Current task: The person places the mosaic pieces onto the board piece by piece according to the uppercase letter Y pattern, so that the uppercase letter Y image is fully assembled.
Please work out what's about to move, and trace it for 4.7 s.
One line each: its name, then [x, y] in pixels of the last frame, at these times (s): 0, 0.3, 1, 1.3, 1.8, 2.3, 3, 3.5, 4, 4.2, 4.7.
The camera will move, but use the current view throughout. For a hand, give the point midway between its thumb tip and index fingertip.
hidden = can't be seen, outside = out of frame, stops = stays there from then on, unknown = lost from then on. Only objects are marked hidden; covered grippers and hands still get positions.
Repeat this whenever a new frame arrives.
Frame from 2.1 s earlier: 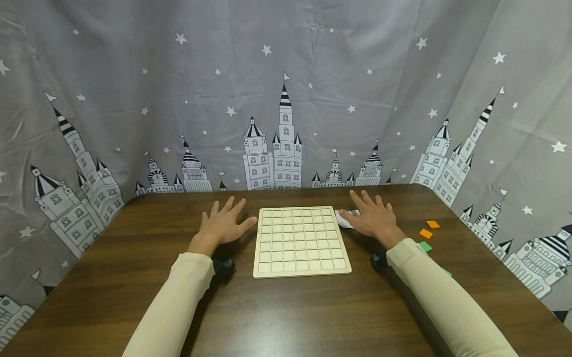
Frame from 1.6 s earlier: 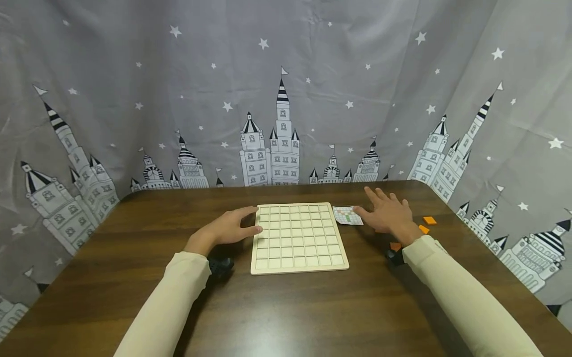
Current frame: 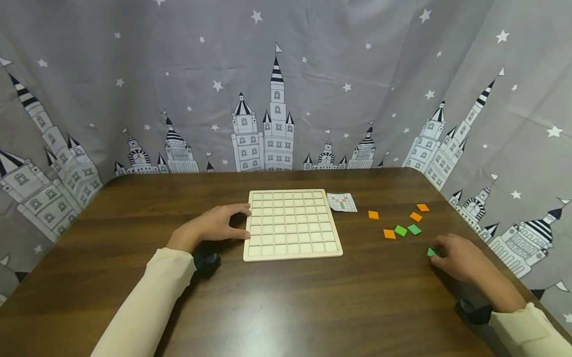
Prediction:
green square tile: [432, 252] [414, 240] [319, 223] [300, 227] [291, 236] [291, 238] [294, 235] stops
right hand: [420, 253] [402, 241] [309, 223] [290, 228] [283, 239] [280, 241] [284, 238] [286, 239] [289, 238] [291, 237] [298, 220]

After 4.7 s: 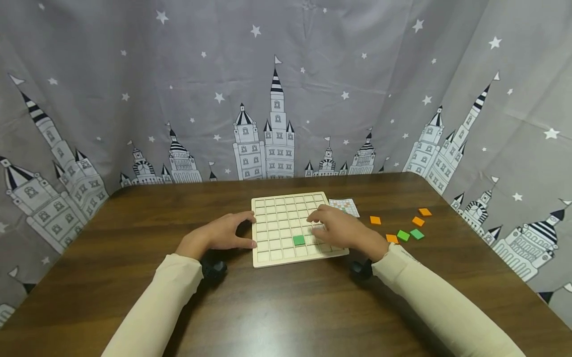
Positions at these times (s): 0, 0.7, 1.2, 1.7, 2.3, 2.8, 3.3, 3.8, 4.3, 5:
orange square tile: [391, 239] [391, 239] [391, 239] [392, 238] [389, 236] [353, 220] [307, 221] [294, 229] stops
right hand: [300, 226] [381, 236] [382, 238] [380, 239] [377, 238] [342, 222] [297, 223] [285, 231] stops

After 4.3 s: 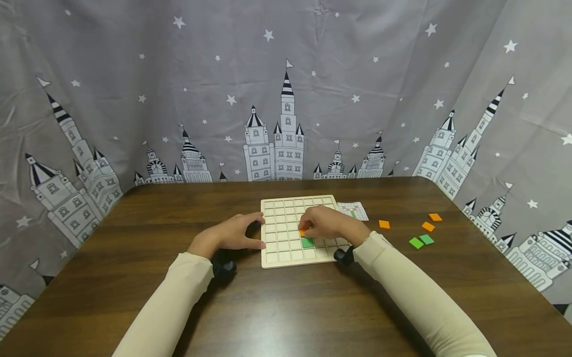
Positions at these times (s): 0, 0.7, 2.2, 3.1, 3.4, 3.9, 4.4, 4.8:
right hand: [292, 233] [292, 233] [292, 233] [300, 228] [355, 231] [402, 244] [404, 243] [395, 243]

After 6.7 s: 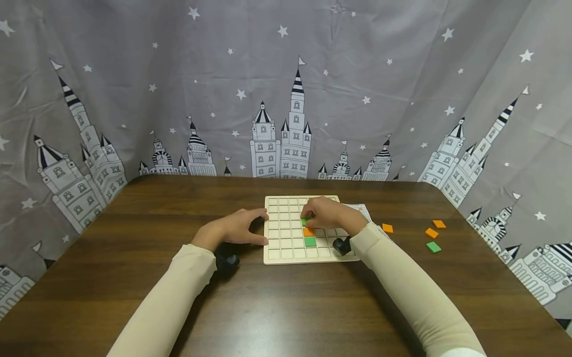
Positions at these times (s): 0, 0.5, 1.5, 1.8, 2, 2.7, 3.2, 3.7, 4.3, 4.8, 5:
green square tile: [433, 247] [433, 247] [433, 247] hidden hidden hidden [432, 246] [433, 252] [431, 250] [378, 212] [359, 207]
right hand: [295, 223] [297, 223] [296, 215] [330, 207] [362, 211] [417, 241] [418, 246] [418, 252] [418, 250] [367, 215] [347, 208]

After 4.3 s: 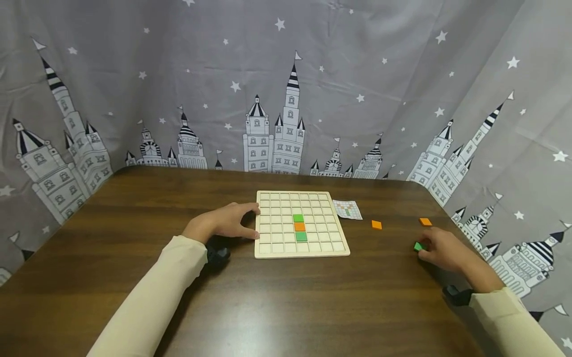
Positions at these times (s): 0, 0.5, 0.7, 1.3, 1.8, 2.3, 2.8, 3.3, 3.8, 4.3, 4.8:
green square tile: [418, 247] [369, 209] [351, 203] [303, 203] [288, 206] [275, 203] stops
right hand: [405, 247] [358, 212] [339, 205] [290, 204] [275, 207] [263, 204] [263, 204] [263, 205] [264, 204] [267, 206] [269, 199]

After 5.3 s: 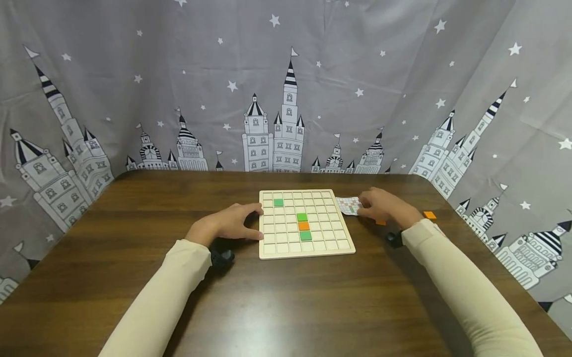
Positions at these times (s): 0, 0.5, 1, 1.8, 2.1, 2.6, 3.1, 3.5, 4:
orange square tile: [381, 222] [378, 220] [359, 209] [290, 207] stops
right hand: [345, 209] [367, 222] [348, 211] [278, 209] [278, 211] [277, 212] [278, 213] [309, 196] unknown

